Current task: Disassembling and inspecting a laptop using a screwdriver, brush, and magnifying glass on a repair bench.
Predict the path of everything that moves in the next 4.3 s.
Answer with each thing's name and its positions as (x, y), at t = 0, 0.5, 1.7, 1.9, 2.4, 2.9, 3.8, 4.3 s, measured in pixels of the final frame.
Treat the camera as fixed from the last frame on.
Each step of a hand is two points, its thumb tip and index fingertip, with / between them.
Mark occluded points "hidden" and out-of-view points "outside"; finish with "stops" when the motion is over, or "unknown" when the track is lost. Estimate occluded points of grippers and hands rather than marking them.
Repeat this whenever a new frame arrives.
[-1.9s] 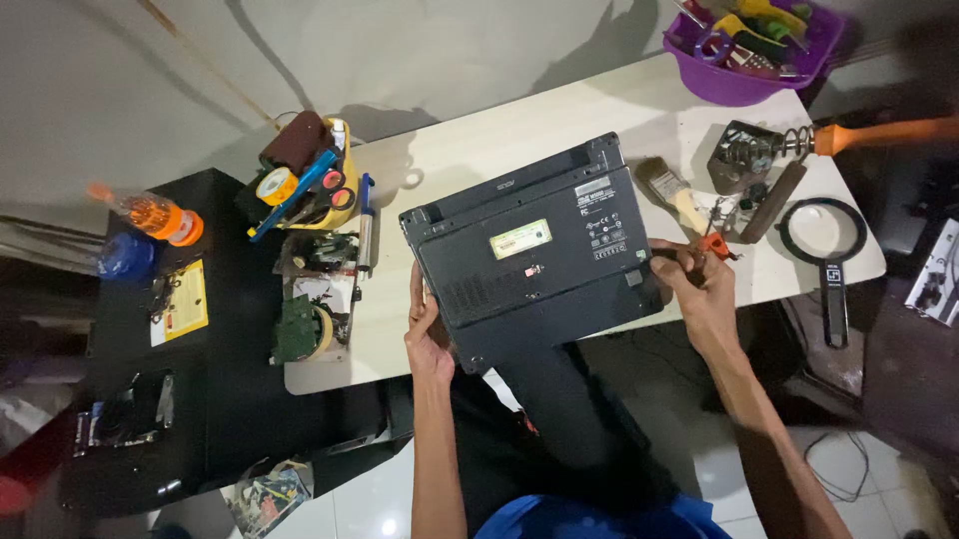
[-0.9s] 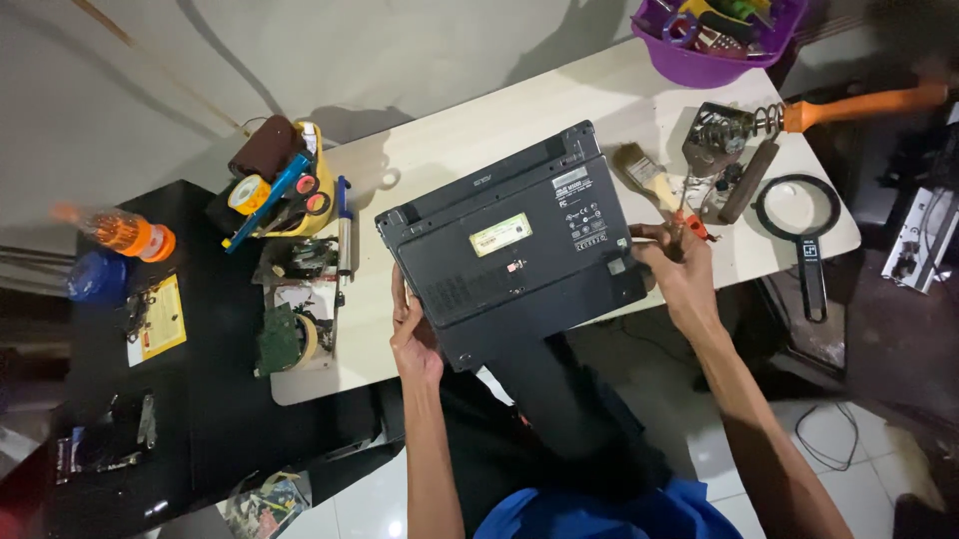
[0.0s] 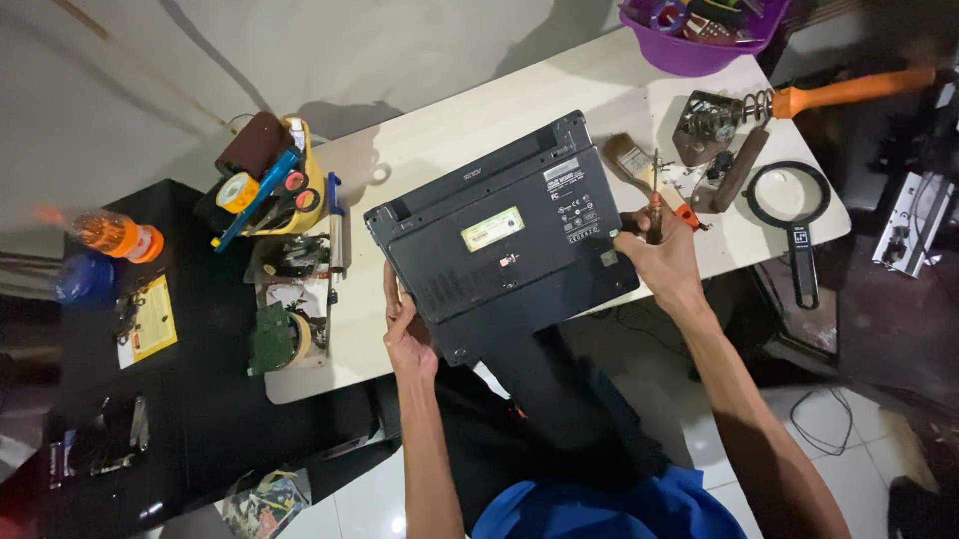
black laptop: (502, 238) (502, 237) (502, 238) (501, 240) (497, 258) (498, 261) (496, 267) (485, 259)
small red-handled screwdriver: (655, 210) (659, 216) (665, 230) (659, 239) (638, 259) (639, 253) (814, 240) (710, 342)
black magnifying glass: (794, 217) (794, 217) (794, 217) (794, 217) (794, 217) (794, 217) (785, 219) (649, 298)
left hand: (406, 295)/(388, 261) (404, 295)/(386, 262) (406, 289)/(388, 259) (407, 285)/(390, 258) (419, 272)/(394, 255) (432, 260)/(396, 249) (430, 270)/(409, 260) (420, 280)/(389, 256)
right hand: (623, 238)/(643, 228) (619, 239)/(639, 237) (627, 253)/(646, 251) (620, 254)/(644, 256) (593, 273)/(620, 273) (593, 270)/(620, 269) (803, 251)/(816, 248) (657, 326)/(688, 336)

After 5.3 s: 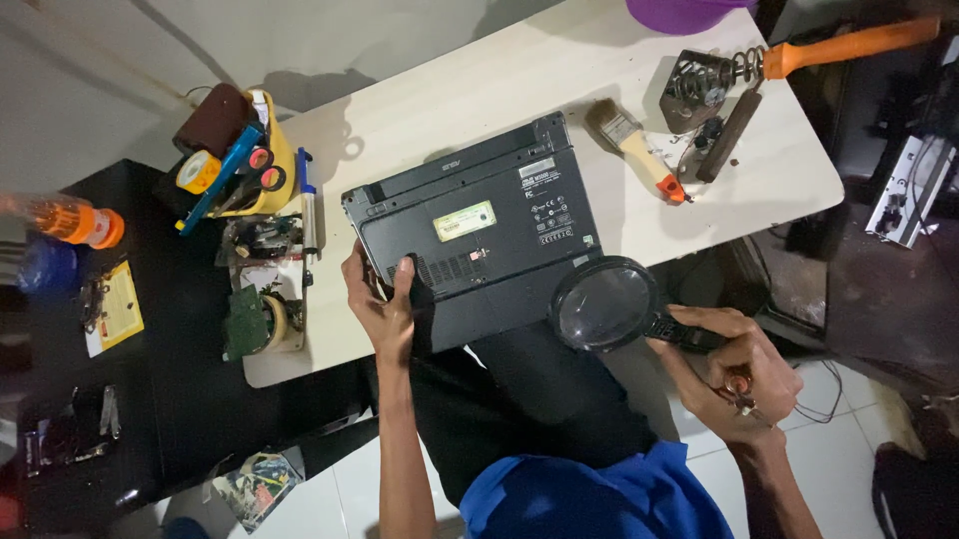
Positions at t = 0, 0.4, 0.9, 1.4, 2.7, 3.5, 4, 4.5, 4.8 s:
small red-handled screwdriver: (737, 385) (739, 386) (739, 387) (780, 261) (637, 317) (663, 287) (664, 280) (690, 261) (673, 238)
black magnifying glass: (637, 316) (639, 316) (634, 315) (719, 224) (757, 174) stops
left hand: (403, 260)/(365, 234) (403, 260)/(369, 236) (401, 260)/(368, 237) (403, 261)/(378, 236) (411, 244)/(382, 237) (420, 243)/(387, 248) (416, 248)/(391, 255) (340, 276)/(333, 250) (365, 267)/(374, 261)
right hand: (651, 337)/(718, 380) (653, 337)/(721, 384) (654, 333)/(724, 381) (731, 249)/(763, 243) (597, 311)/(616, 307) (599, 291)/(645, 317) (601, 289)/(646, 312) (651, 279)/(689, 299) (681, 245)/(660, 245)

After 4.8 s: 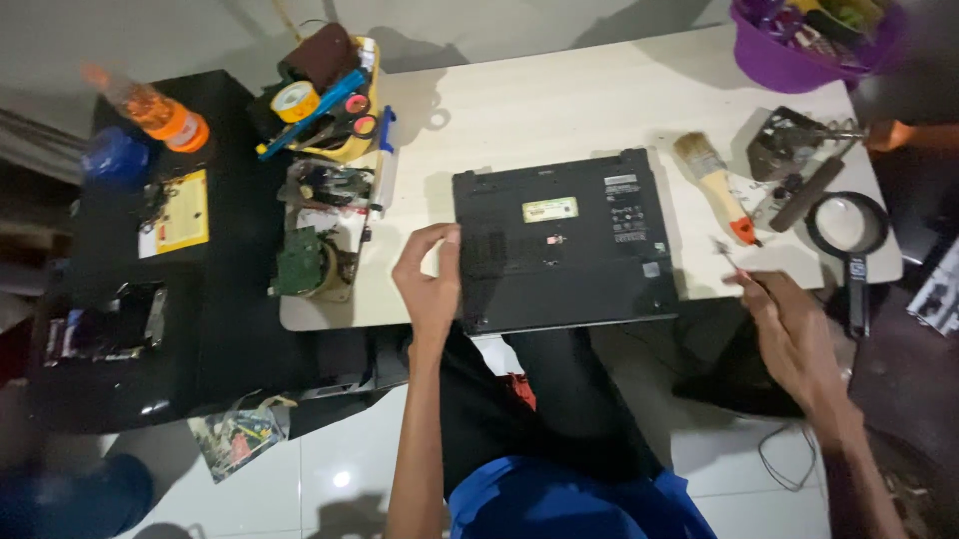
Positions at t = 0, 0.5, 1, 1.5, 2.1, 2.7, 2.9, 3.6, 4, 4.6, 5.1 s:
small red-handled screwdriver: (745, 277) (707, 241) (695, 240) (684, 241) (658, 234) (663, 233) (665, 232) (671, 231) (662, 234) (663, 233) (677, 230)
left hand: (449, 236)/(457, 232) (630, 261)/(634, 245) (627, 256)/(628, 246) (627, 257)/(627, 245) (643, 248)/(663, 234) (667, 238)/(677, 242) (656, 237)/(664, 239) (671, 244)/(678, 237) stops
right hand: (755, 284)/(727, 281) (736, 255)/(715, 240) (716, 246)/(698, 233) (722, 244)/(689, 234) (665, 244)/(700, 247) (663, 249)/(688, 242) (667, 249)/(684, 236) (703, 180)/(663, 187) (706, 194)/(670, 227) (701, 179)/(685, 225) (720, 178)/(686, 211)

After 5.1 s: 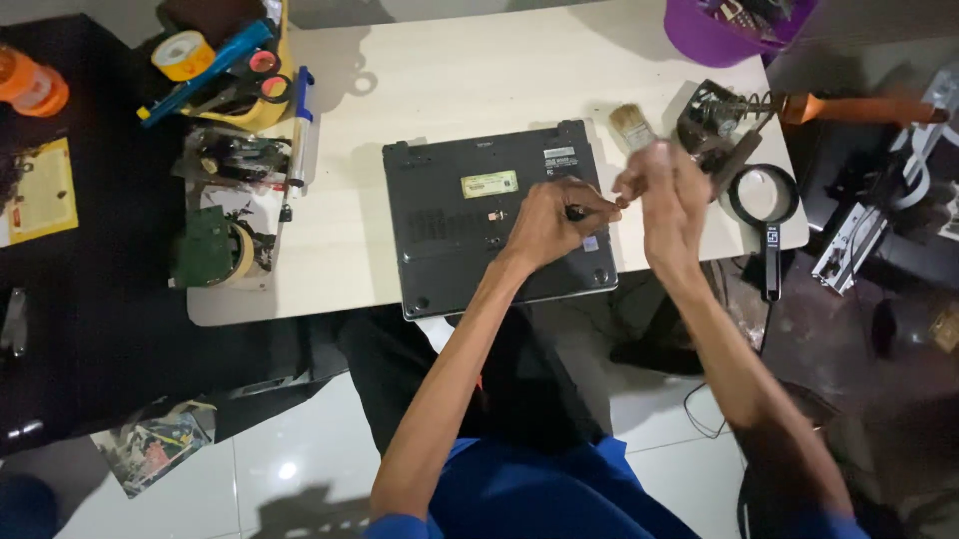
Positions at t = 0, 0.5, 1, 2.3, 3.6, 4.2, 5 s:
small red-handled screwdriver: (619, 202) (617, 209) (606, 194) (665, 275) (636, 276) (680, 226) (673, 214)
left hand: (613, 211)/(621, 207) (612, 217)/(617, 206) (610, 210)/(611, 203) (598, 226)/(601, 225) (616, 288)/(618, 319) (585, 266)/(585, 262) (513, 228)/(500, 210)
right hand: (661, 149)/(628, 182) (656, 154)/(638, 204) (615, 161)/(609, 200) (689, 278)/(677, 276) (626, 283)/(621, 286) (699, 218)/(699, 218) (639, 211)/(646, 210)

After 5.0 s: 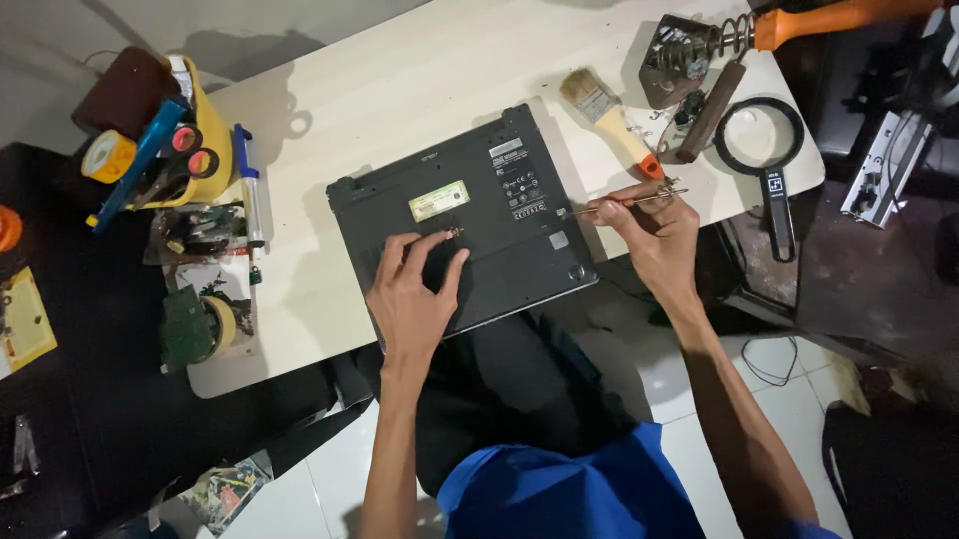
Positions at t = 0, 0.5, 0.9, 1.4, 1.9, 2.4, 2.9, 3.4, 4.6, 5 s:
right hand: (594, 204)/(602, 200) (597, 207)/(602, 205) (596, 205)/(605, 209) (604, 204)/(607, 211) (592, 210)/(597, 215) (607, 209)/(612, 216) (606, 211)/(612, 219) (609, 208)/(612, 213) (607, 205)/(604, 210) (598, 208)/(592, 215)

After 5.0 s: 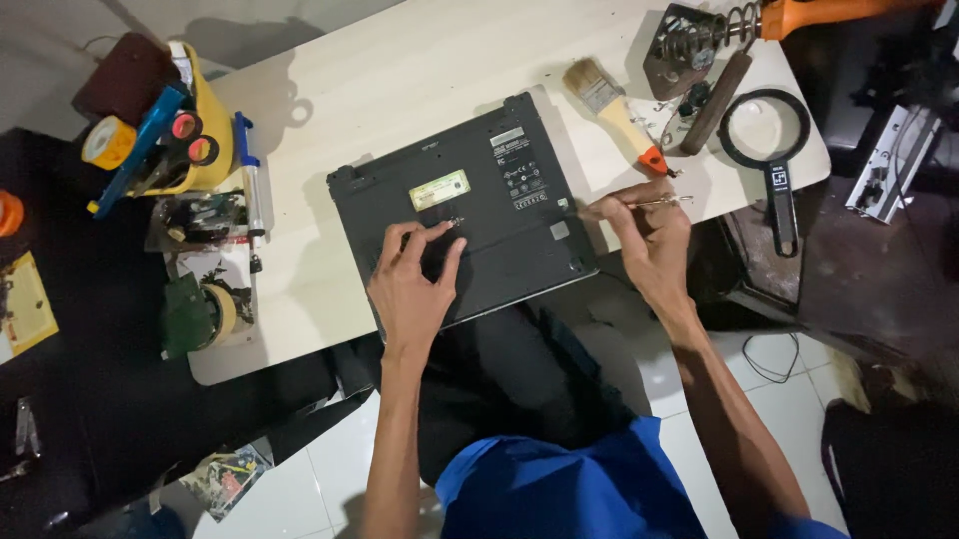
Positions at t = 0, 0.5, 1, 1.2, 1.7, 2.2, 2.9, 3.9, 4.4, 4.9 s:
right hand: (602, 199)/(595, 206) (615, 197)/(613, 201) (600, 197)/(603, 207) (608, 194)/(614, 199) (615, 195)/(620, 197) (604, 194)/(610, 199) (616, 190)/(609, 200) (620, 199)/(619, 205) (594, 197)/(600, 203) (590, 201)/(588, 214)

